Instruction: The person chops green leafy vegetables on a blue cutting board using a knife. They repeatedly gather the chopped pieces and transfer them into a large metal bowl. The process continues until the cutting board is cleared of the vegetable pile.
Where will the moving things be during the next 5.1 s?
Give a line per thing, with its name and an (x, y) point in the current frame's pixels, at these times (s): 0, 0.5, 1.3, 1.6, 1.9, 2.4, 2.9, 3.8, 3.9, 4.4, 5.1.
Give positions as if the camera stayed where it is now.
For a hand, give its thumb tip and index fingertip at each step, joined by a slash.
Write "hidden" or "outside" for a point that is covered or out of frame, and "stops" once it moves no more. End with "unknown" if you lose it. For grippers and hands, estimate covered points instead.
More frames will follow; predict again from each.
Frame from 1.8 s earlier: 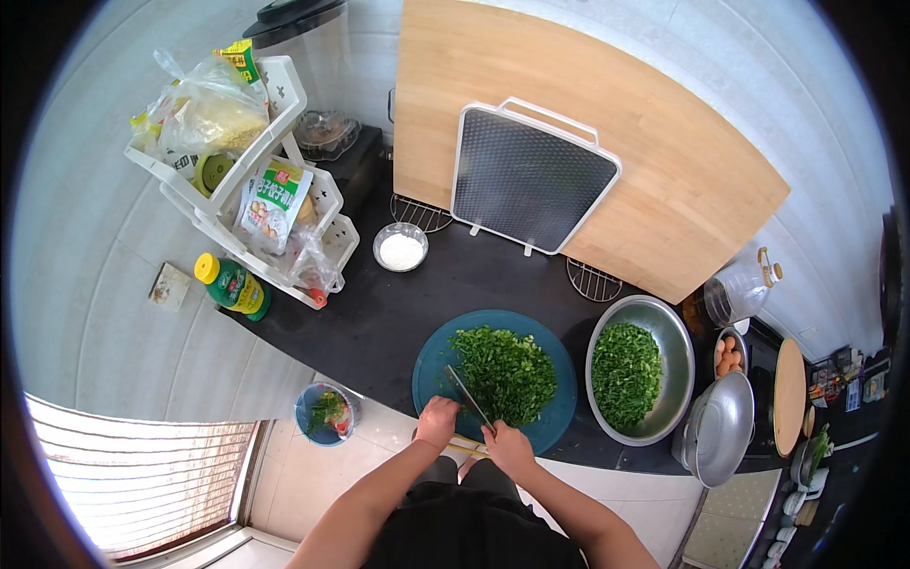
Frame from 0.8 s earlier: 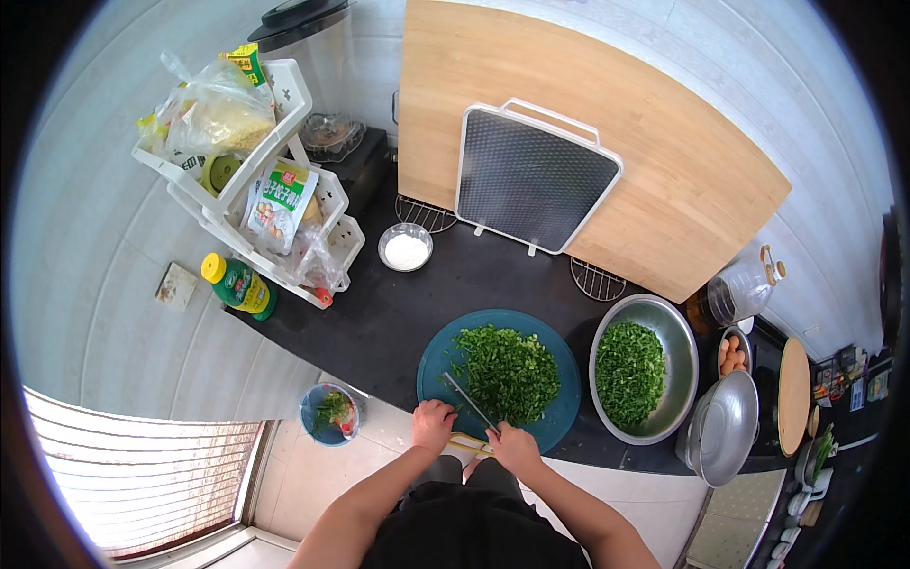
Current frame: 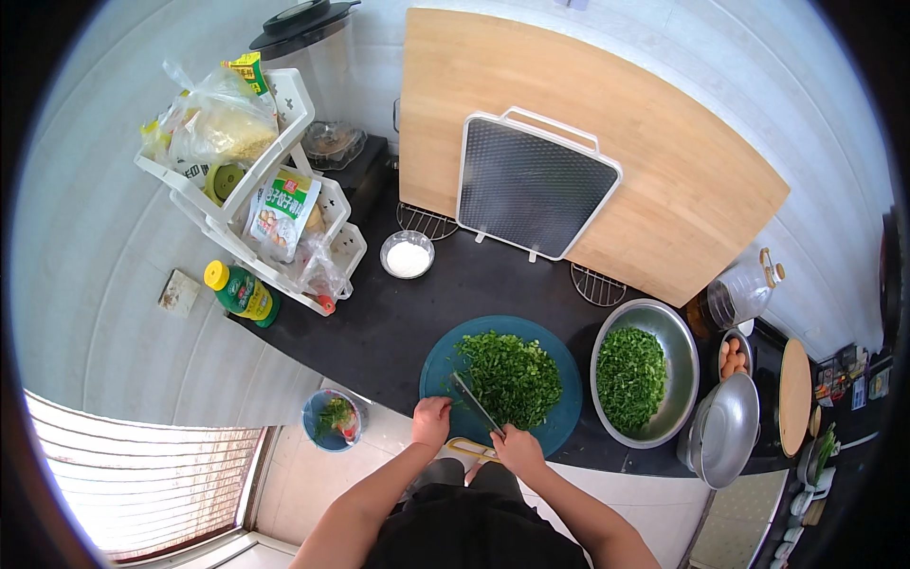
steel cleaver with black handle: (478, 403) (466, 398) (554, 423) (535, 420) (488, 426) (465, 403) (487, 425) (539, 418) (554, 426) (552, 414) (549, 418)
left hand: (450, 408)/(449, 405) (454, 412)/(456, 407) (464, 346)/(466, 343) (461, 402)/(460, 402) (456, 414)/(456, 412) (455, 412)/(455, 413) (459, 411)/(457, 409) (461, 408)/(462, 405) (463, 406)/(463, 404) (476, 397)/(468, 395) (521, 381)/(507, 336)
right hand: (493, 434)/(504, 439) (484, 429)/(494, 434) (552, 456)/(559, 465) (537, 452)/(544, 461) (505, 455)/(516, 461) (481, 438)/(491, 442) (502, 454)/(511, 459) (534, 450)/(539, 459) (549, 458)/(553, 468) (544, 447)/(544, 459) (540, 440)/(534, 455)

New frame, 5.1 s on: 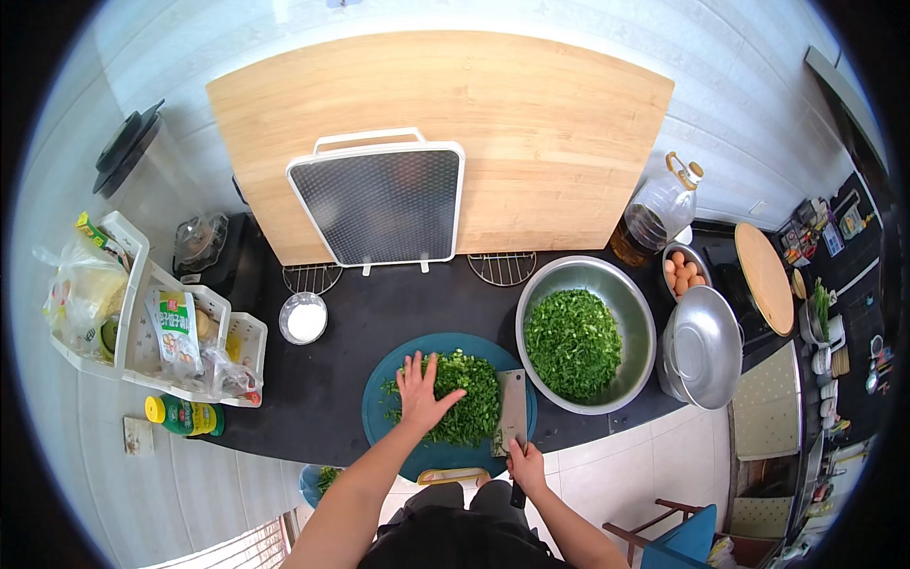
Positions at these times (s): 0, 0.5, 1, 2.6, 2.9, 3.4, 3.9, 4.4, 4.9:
steel cleaver with black handle: (510, 414) (502, 406) (498, 402) (637, 320) (638, 323) (633, 326) (629, 336) (627, 343) (634, 332)
batch of chopped greens: (458, 397) (464, 392) (462, 391) (594, 327) (586, 333) hidden hidden hidden hidden
left hand: (463, 393)/(431, 354) (486, 399)/(465, 379) (485, 396)/(471, 377) (598, 349)/(596, 326) (561, 337)/(566, 308) (601, 346)/(603, 344) (611, 340)/(615, 329) (599, 317)/(607, 307) (588, 356)/(597, 347)
right hand: (511, 439)/(513, 454) (492, 432)/(496, 445) (487, 430)/(494, 443) (625, 359)/(628, 367) (632, 362)/(634, 371) (626, 362)/(629, 369) (627, 372)/(628, 377) (628, 380)/(629, 384) (633, 369)/(635, 373)

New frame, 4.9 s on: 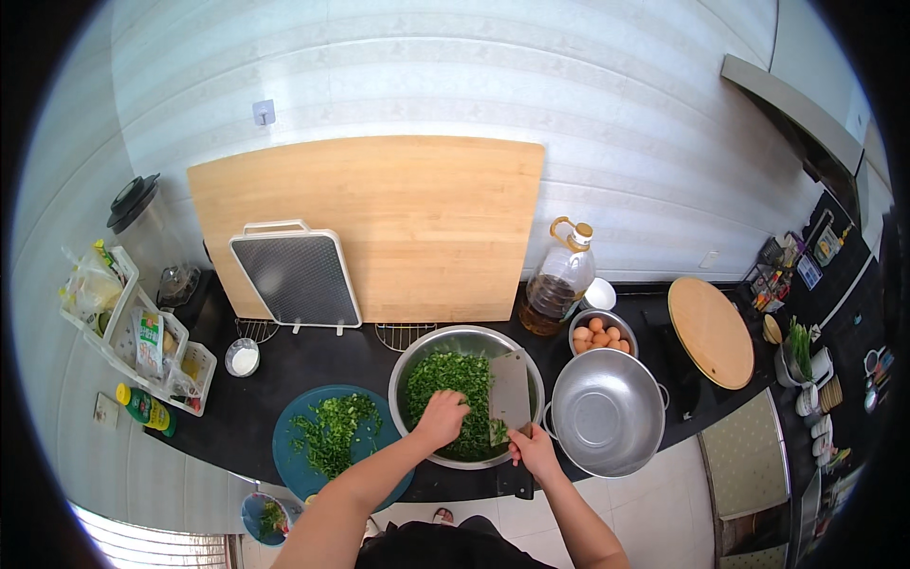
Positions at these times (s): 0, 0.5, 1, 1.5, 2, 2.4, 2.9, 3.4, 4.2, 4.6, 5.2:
steel cleaver with black handle: (510, 395) (505, 387) (503, 383) (504, 388) (505, 394) (500, 395) (479, 436) (473, 442) (474, 446) (496, 428) (486, 425)
left hand: (462, 415)/(470, 408) (478, 428)/(484, 422) (494, 423)/(502, 416) (461, 441)/(469, 435) (454, 405)/(461, 392) (445, 406)/(436, 408) (478, 422)/(467, 391) (487, 413)/(472, 382) (461, 400)/(462, 387) (430, 357)/(444, 380) (443, 346)/(461, 372)
right hand: (508, 431)/(512, 435) (506, 423)/(510, 427) (505, 424)/(509, 426) (506, 425)/(510, 427) (509, 433)/(513, 436) (516, 436)/(526, 431) (521, 453)/(521, 437) (512, 460)/(510, 441) (518, 465)/(518, 448) (533, 461)/(530, 441) (528, 450)/(519, 433)

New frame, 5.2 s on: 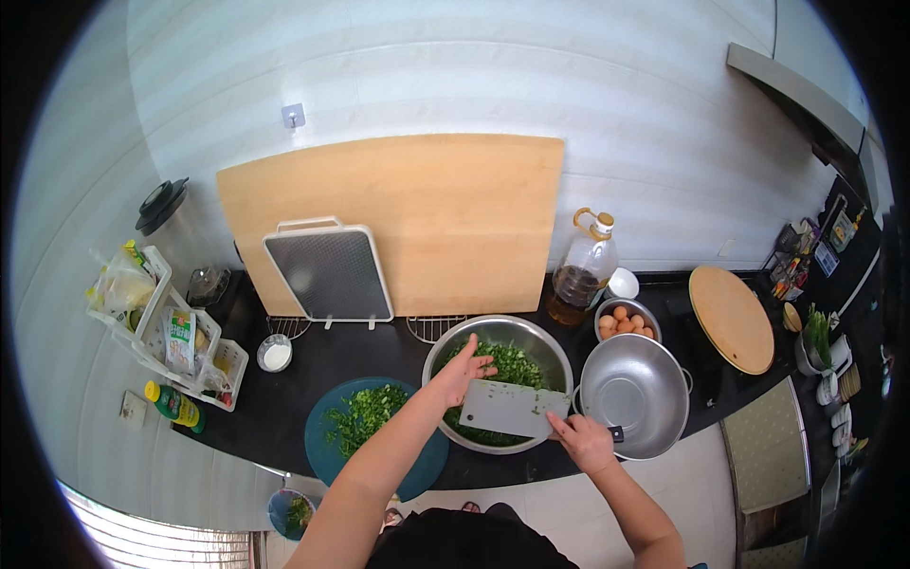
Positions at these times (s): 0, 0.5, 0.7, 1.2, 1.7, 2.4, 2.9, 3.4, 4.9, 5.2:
steel cleaver with black handle: (518, 410) (440, 423) (418, 420) (400, 406) (405, 400) (374, 402) (408, 427) (400, 439) (445, 463) (420, 457)
batch of chopped greens: (365, 415) (365, 415) (365, 415) (365, 415) (365, 415) (358, 432) (363, 434) (364, 433) (368, 436) (373, 437)
left hand: (475, 334)/(492, 360) (352, 387)/(362, 395) (328, 412)/(337, 421) (325, 435)/(331, 442) (332, 437)/(335, 441) (334, 444)/(336, 445) (344, 419)/(331, 400) (381, 454)/(362, 418) (380, 467)/(349, 413) (389, 463)/(361, 412)
right hand: (558, 434)/(550, 416) (466, 460)/(467, 446) (437, 455)/(439, 441) (425, 433)/(425, 422) (429, 429)/(428, 416) (405, 425)/(400, 413) (431, 458)/(430, 445) (419, 472)/(420, 460) (451, 493)/(448, 503) (428, 486)/(425, 495)

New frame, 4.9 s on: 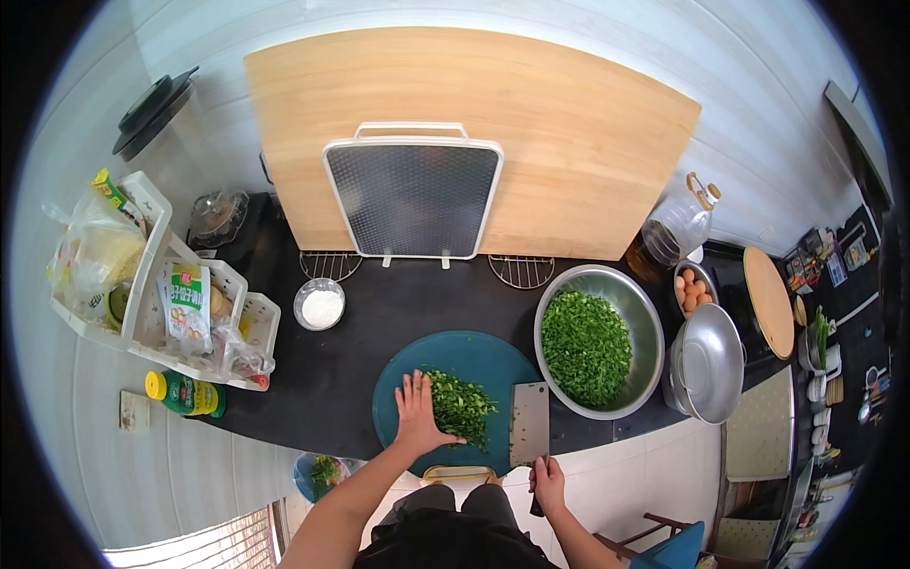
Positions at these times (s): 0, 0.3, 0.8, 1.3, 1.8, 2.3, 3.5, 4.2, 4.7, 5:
steel cleaver with black handle: (530, 425) (502, 420) (485, 407) (494, 393) (617, 344) (637, 335) (642, 346) (646, 351) (647, 349) (646, 364)
batch of chopped greens: (458, 407) (461, 408) (465, 397) (477, 389) (609, 336) hidden hidden hidden hidden hidden
left hand: (463, 438)/(422, 376) (474, 432)/(439, 374) (480, 403)/(463, 377) (493, 398)/(469, 370) (616, 347)/(593, 308) (630, 350)/(638, 339) (630, 350)/(639, 340) (630, 324)/(637, 315) (577, 283)/(574, 303) (579, 263)/(589, 286)
right hand: (540, 458)/(535, 468) (514, 452)/(510, 462) (487, 435)/(488, 448) (498, 431)/(499, 441) (610, 384)/(608, 395) (637, 377)/(635, 383) (648, 383)/(645, 387) (654, 390)/(650, 393) (661, 397)/(663, 378) (663, 401)/(663, 385)

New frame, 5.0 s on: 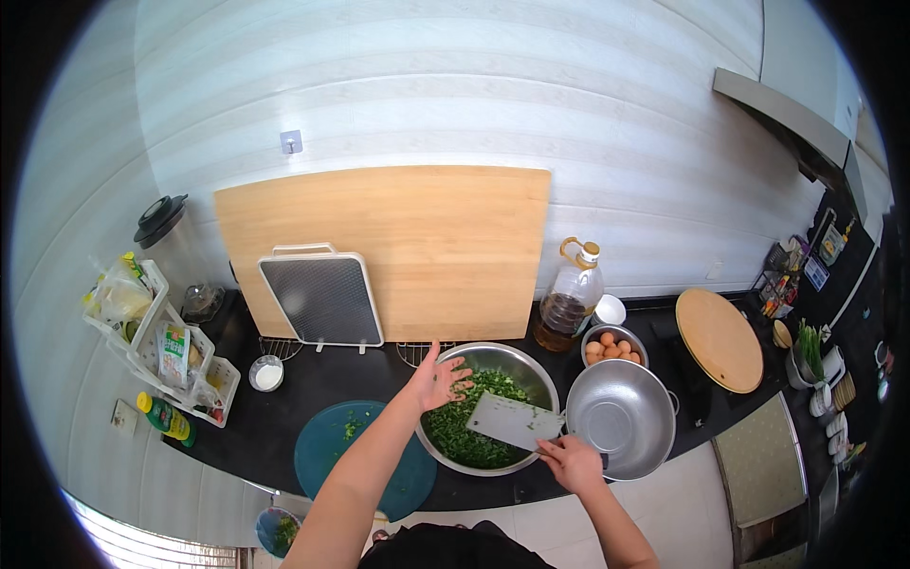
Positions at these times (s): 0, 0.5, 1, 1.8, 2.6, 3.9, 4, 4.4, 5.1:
steel cleaver with black handle: (516, 422) (528, 418) (501, 418) (507, 419) (477, 409) (392, 423) (391, 424) (383, 443) (380, 445)
left hand: (434, 338)/(466, 359) (441, 345)/(473, 376) (457, 357)/(483, 385) (475, 374)/(484, 393) (433, 413)/(430, 419) (311, 466)/(314, 466) stops
right hand: (544, 457)/(540, 442) (553, 455)/(550, 442) (536, 458)/(532, 444) (540, 457)/(538, 442) (499, 452)/(502, 439) (413, 451)/(414, 440) (411, 452)/(412, 441) (407, 470)/(408, 460) (407, 470)/(408, 462)

